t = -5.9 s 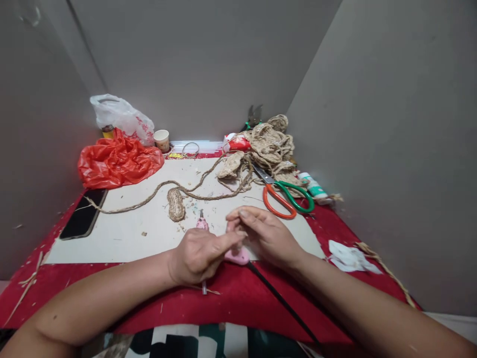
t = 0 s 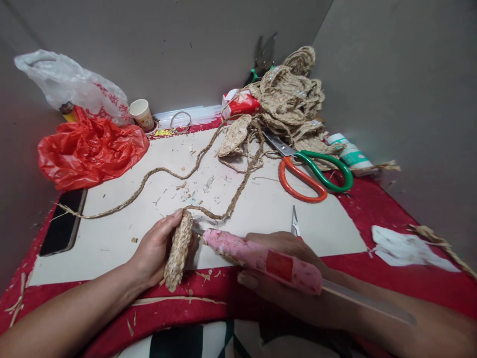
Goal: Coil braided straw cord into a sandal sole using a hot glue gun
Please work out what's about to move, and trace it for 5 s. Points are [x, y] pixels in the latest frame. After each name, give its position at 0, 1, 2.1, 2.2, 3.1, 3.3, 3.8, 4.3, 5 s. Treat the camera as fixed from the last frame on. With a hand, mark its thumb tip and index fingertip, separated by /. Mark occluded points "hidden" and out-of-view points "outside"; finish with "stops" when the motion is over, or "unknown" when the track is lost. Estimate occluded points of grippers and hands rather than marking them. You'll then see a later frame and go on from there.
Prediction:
pink hot glue gun: [257, 259] [258, 268] [256, 287] [250, 280] [226, 266] stops
coiled straw sole with trailing braided cord: [178, 251] [178, 249] [174, 243] [166, 232] [145, 243] [142, 239] [150, 227] [155, 213] [158, 198]
left hand: [187, 214]/[189, 222] [185, 211]/[188, 221] [180, 206]/[182, 220] [169, 197]/[171, 209] [141, 214]/[148, 225] [142, 207]/[150, 218] [147, 196]/[152, 210] [150, 184]/[157, 196] [147, 167]/[152, 175]
right hand: [235, 272]/[217, 254] [231, 285]/[266, 289] [237, 308]/[276, 298] [239, 290]/[265, 290] [175, 206]/[150, 181] [176, 212]/[156, 205] [178, 217]/[155, 203] [179, 210]/[162, 189] [175, 218]/[159, 186]

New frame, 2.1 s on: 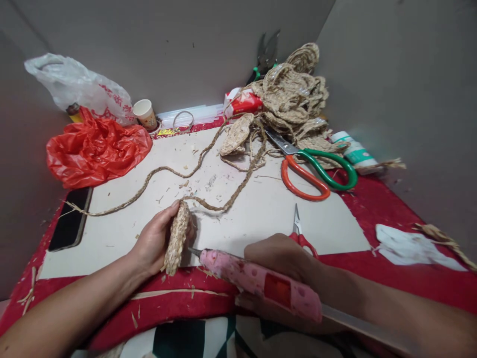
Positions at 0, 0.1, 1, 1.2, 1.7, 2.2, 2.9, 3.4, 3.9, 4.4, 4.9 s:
pink hot glue gun: [257, 281] [252, 276] [228, 262] stops
coiled straw sole with trailing braided cord: [177, 239] [170, 228] [149, 238] [147, 234] [155, 222] [159, 209] [161, 195] [164, 180] [161, 183] [158, 182] [163, 179]
left hand: [183, 204]/[184, 217] [172, 195]/[175, 206] [146, 210]/[152, 221] [147, 204]/[154, 214] [152, 193]/[156, 207] [154, 181]/[161, 193] [151, 165]/[156, 173] [156, 162]/[160, 156] [160, 168]/[165, 166] [156, 167]/[160, 167] [156, 163]/[163, 160]
right hand: [238, 302]/[276, 293] [240, 286]/[266, 285] [178, 203]/[154, 178] [179, 208]/[160, 201] [181, 212]/[159, 199] [182, 207]/[166, 186] [178, 214]/[163, 183] [187, 195]/[171, 167] [185, 201]/[170, 181] [179, 196]/[161, 186] [183, 189]/[172, 175]

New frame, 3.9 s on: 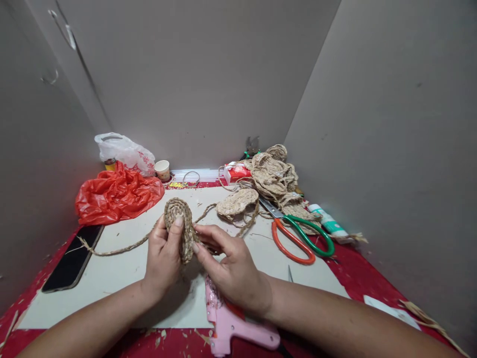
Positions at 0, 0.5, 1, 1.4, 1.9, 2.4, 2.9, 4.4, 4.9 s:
coiled straw sole with trailing braided cord: [181, 230] [178, 229] [182, 227] [182, 227] [179, 228] [178, 229] [176, 226] [185, 242] [182, 236]
left hand: [182, 218]/[184, 217] [179, 217]/[180, 216] [180, 214]/[184, 212] [193, 221]/[194, 215] [193, 221]/[193, 218] [190, 218]/[192, 214] [183, 213]/[187, 215] [193, 224]/[189, 233] [187, 219]/[186, 226]
right hand: [197, 248]/[189, 230] [193, 243]/[180, 232] [196, 237]/[188, 224] [197, 235]/[196, 227] [199, 241]/[190, 233] [195, 244]/[192, 241] [192, 242]/[186, 235] [196, 243]/[194, 249] [196, 243]/[196, 239]

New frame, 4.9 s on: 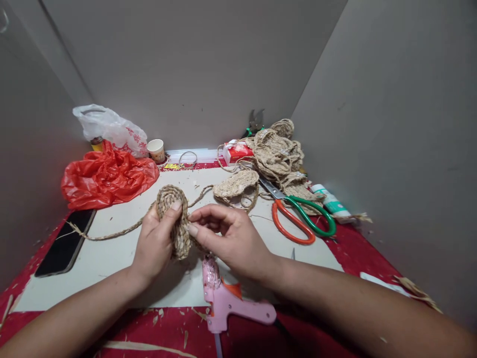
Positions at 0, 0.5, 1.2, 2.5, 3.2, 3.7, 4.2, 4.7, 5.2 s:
coiled straw sole with trailing braided cord: [175, 222] [182, 219] [185, 226] [181, 200] [192, 185] [181, 197] [188, 208] [183, 215] [185, 222]
left hand: [180, 203]/[180, 211] [190, 214]/[187, 212] [197, 223]/[191, 220] [173, 196]/[176, 188] [39, 151]/[41, 184] [179, 204]/[180, 204] [187, 211]/[185, 213] [189, 212]/[186, 215] [192, 216]/[188, 222]
right hand: [190, 229]/[190, 224] [197, 220]/[196, 217] [203, 220]/[199, 231] [192, 217]/[193, 216] [198, 202]/[204, 203] [188, 217]/[191, 217] [199, 207]/[200, 206] [200, 214]/[197, 212] [202, 218]/[196, 226]

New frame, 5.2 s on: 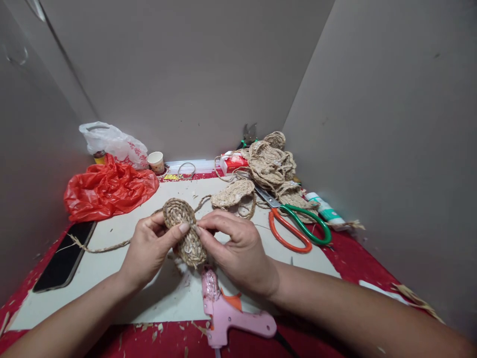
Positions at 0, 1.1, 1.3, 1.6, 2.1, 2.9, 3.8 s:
coiled straw sole with trailing braided cord: [184, 232] [170, 211] [168, 212] [157, 212] [153, 211] [153, 215] [169, 211]
left hand: [191, 226]/[187, 231] [166, 204]/[163, 207] [181, 214]/[180, 206] [176, 212]/[176, 203] [171, 208]/[169, 203] [168, 205]/[173, 203] [180, 209]/[179, 209]
right hand: [200, 228]/[194, 236] [188, 234]/[188, 233] [187, 235]/[190, 234] [191, 235]/[185, 212] [194, 232]/[178, 219] [192, 243]/[177, 229] [209, 247]/[205, 228]

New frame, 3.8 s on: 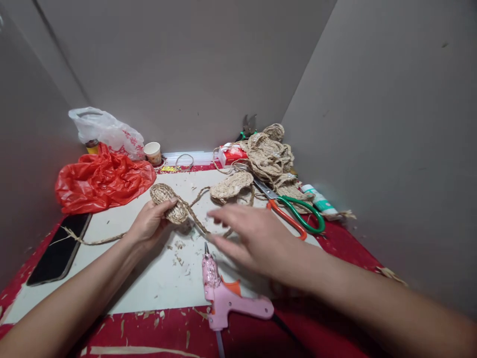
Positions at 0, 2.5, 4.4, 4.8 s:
pink hot glue gun: [225, 300] [250, 250] [253, 264] [253, 265]
coiled straw sole with trailing braided cord: [168, 203] [194, 228] [193, 225] [193, 225]
left hand: [180, 200]/[178, 201] [200, 218]/[204, 221] stops
right hand: [211, 237]/[206, 219] [238, 259]/[252, 276] [236, 271]/[256, 288] [238, 272]/[263, 290]

